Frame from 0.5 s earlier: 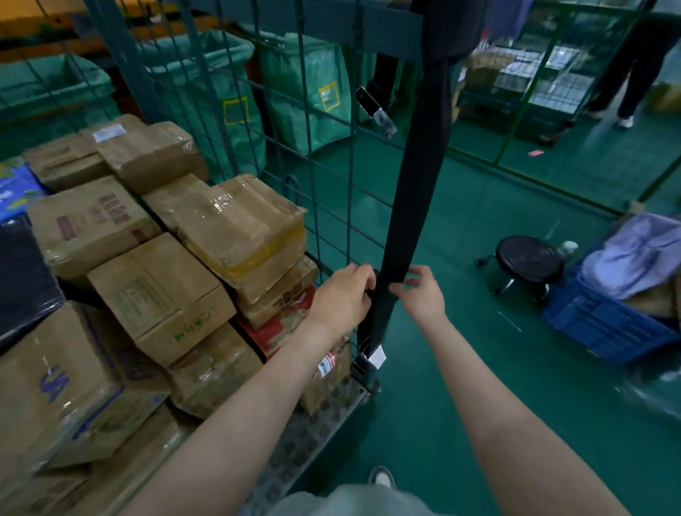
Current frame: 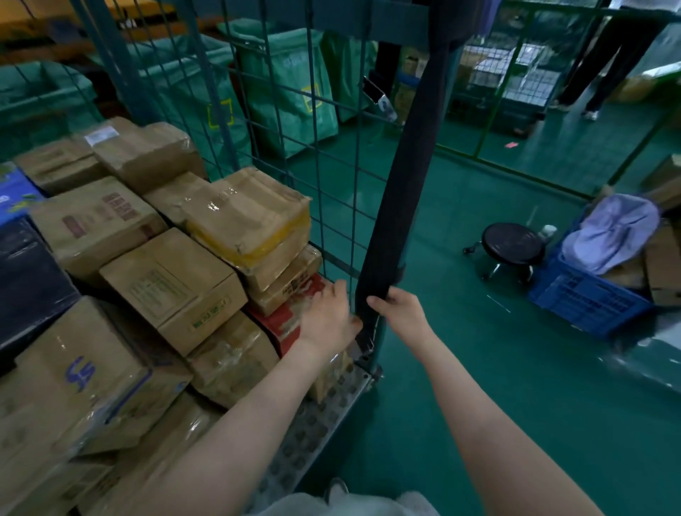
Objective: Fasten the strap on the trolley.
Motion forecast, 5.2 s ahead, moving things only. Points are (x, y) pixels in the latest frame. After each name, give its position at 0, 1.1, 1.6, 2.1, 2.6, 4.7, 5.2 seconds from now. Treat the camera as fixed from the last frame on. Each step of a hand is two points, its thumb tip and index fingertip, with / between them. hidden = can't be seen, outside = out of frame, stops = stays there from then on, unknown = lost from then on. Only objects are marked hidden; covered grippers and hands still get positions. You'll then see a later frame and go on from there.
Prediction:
black strap with silver buckle: (404, 191) (358, 306) (334, 381) outside outside outside outside
left hand: (356, 316)/(343, 284) (348, 437)/(312, 387) (320, 504)/(305, 453) outside outside unknown
right hand: (366, 299)/(365, 301) outside/(334, 462) outside outside outside outside outside

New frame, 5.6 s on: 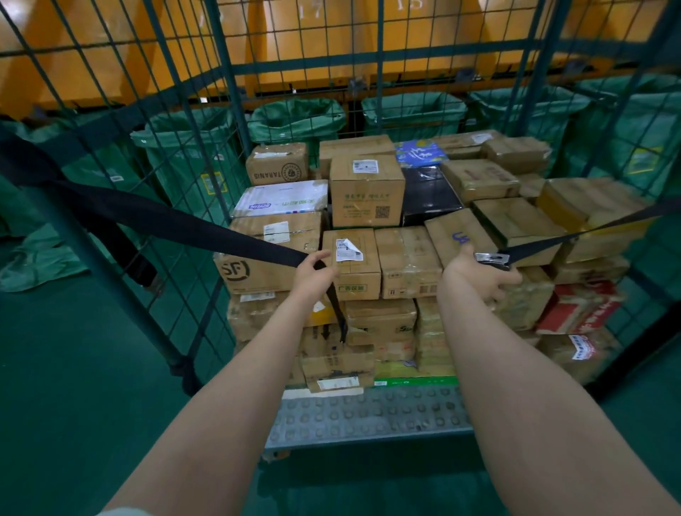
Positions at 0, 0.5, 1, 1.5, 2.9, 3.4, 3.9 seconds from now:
black strap with silver buckle: (575, 236) (670, 225) outside outside outside outside (674, 229)
black strap with dark hook end: (191, 232) (248, 240) (296, 264) (298, 274) (310, 275) (314, 270) (305, 257)
left hand: (338, 268)/(332, 250) (423, 302)/(433, 282) (476, 338)/(489, 320) (495, 331)/(485, 301) (507, 331)/(494, 323) (485, 329)/(480, 317) (464, 315)/(461, 295)
right hand: (468, 246)/(506, 267) (479, 268)/(519, 285) (525, 306)/(522, 314) (551, 326)/(546, 330) (519, 313)/(528, 332) (513, 321)/(517, 326) (494, 302)/(500, 304)

